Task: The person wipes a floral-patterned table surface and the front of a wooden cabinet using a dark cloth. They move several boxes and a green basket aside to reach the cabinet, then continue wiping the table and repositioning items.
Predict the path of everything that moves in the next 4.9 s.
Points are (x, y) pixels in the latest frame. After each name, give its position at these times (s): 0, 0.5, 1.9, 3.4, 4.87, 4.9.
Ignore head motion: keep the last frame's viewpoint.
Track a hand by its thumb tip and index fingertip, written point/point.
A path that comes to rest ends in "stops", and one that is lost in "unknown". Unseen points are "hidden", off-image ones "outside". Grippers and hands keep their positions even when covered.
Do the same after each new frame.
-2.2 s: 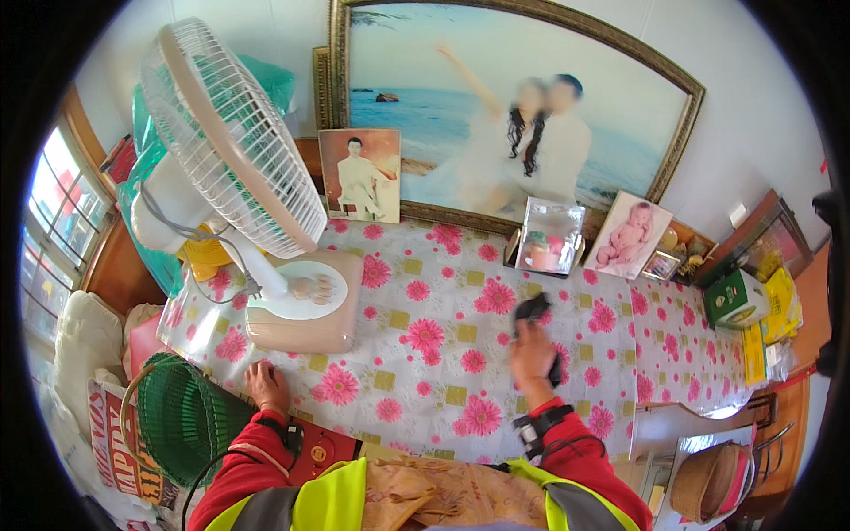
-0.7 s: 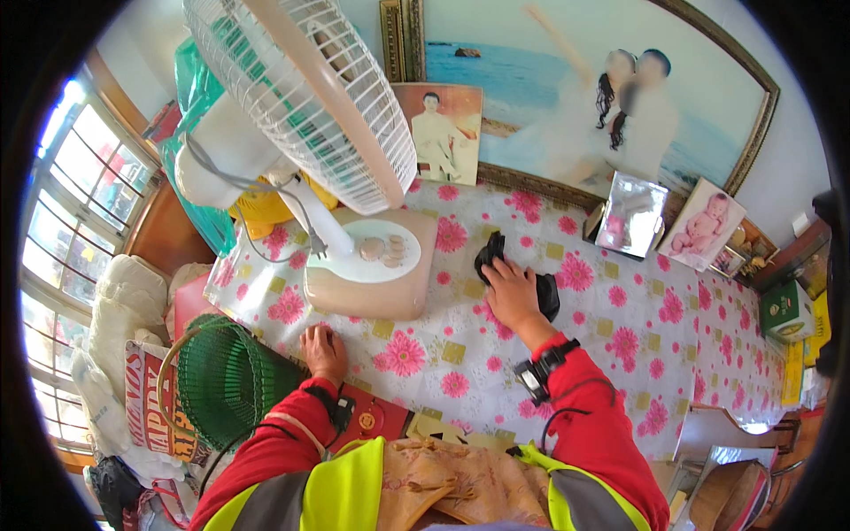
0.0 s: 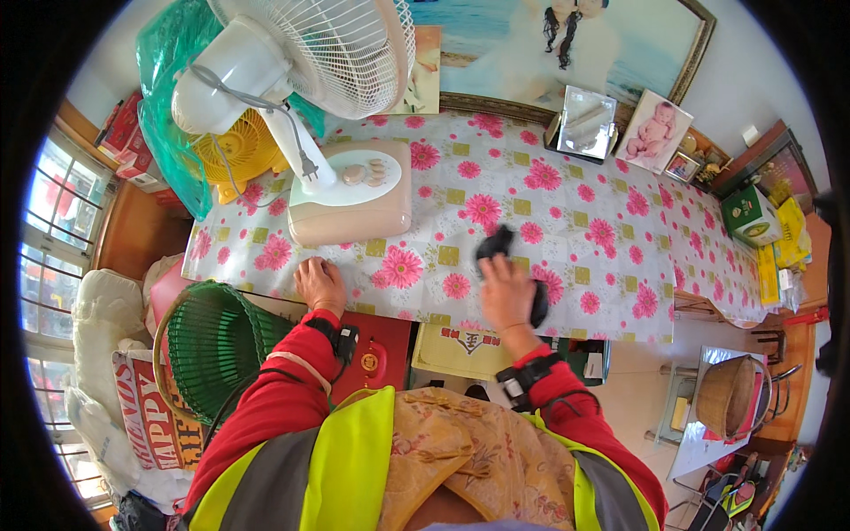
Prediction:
dark cloth: (506, 263) (621, 290) (622, 209) (651, 293) (584, 305) (575, 297)
left hand: (328, 264)/(323, 264) (332, 256)/(323, 261) (480, 291)/(479, 274) (477, 284)/(474, 269) (381, 292)/(348, 262) (382, 292)/(349, 262)
right hand: (489, 285)/(488, 265) (609, 300)/(616, 285) (618, 221)/(620, 204) (640, 293)/(649, 281) (588, 269)/(589, 268) (583, 257)/(583, 260)

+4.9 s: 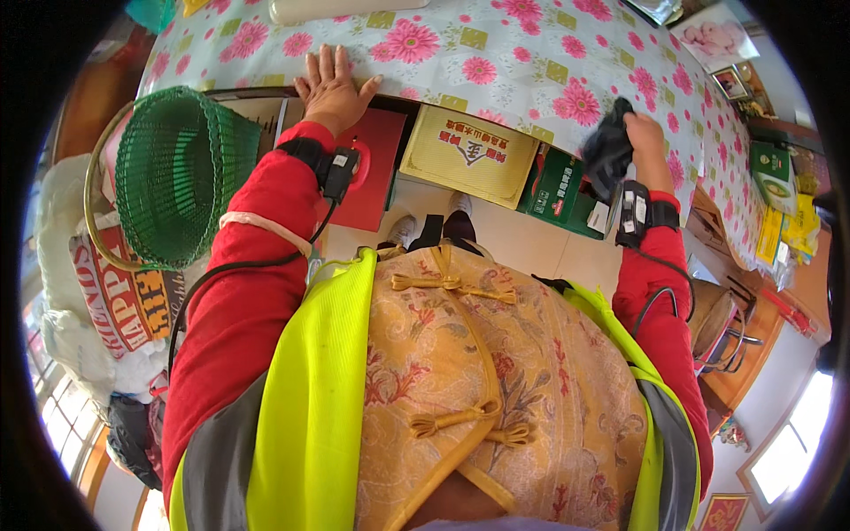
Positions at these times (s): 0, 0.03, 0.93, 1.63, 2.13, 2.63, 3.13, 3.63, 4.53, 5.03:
dark cloth: (607, 149) (600, 136) (501, 172) (507, 163) (444, 166) (398, 127) (388, 161) (337, 145) (377, 196) (298, 145)
left hand: (375, 78)/(338, 46) (377, 78)/(339, 45) (372, 128)/(346, 95) (368, 212)/(347, 185) (371, 212)/(349, 185) (377, 207)/(353, 183) (366, 193)/(349, 181) (377, 198)/(352, 183) (358, 191)/(345, 184) (279, 206)/(272, 206)
right hand: (622, 113)/(620, 114) (620, 98)/(616, 103) (498, 163)/(520, 145) (506, 156)/(518, 132) (461, 199)/(444, 176) (404, 134)/(393, 112) (405, 188)/(393, 171) (350, 161)/(340, 162) (377, 189)/(370, 173) (313, 173)/(295, 154)

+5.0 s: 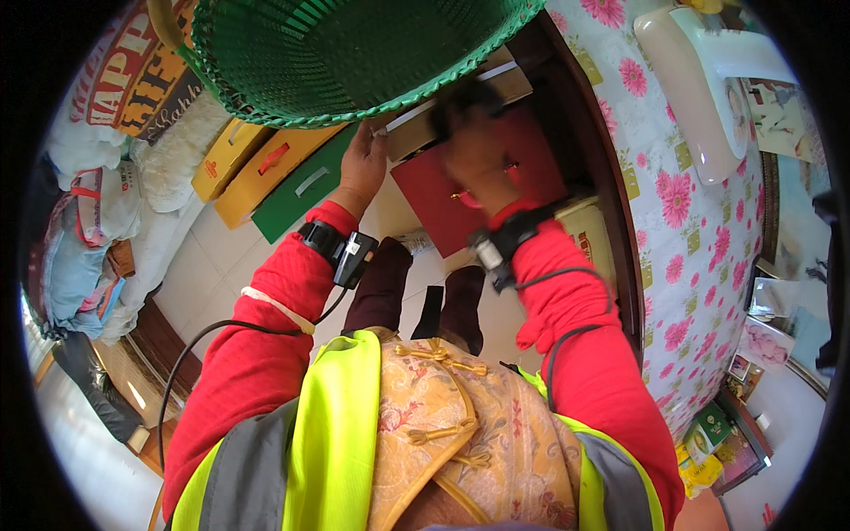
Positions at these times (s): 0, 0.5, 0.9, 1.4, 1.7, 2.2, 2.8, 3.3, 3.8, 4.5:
dark cloth: (464, 106) (507, 96) (451, 154) (447, 160) (440, 209) (537, 176) (549, 179) (499, 212) (470, 226) (443, 210)
left hand: (381, 135)/(367, 123) (407, 155)/(373, 114) (410, 155)/(378, 115) (408, 156)/(374, 115) (409, 156)/(376, 111) (406, 157)/(373, 111) (402, 159)/(369, 116) (407, 157)/(374, 111) (407, 156)/(374, 113) (412, 146)/(379, 102)
right hand: (447, 145)/(450, 108) (504, 113)/(512, 89) (440, 178)/(450, 154) (436, 188)/(444, 168) (449, 242)/(441, 220) (536, 182)/(541, 159) (540, 202)/(552, 172) (478, 229)/(501, 204) (466, 227)/(480, 211) (431, 241)/(441, 210)

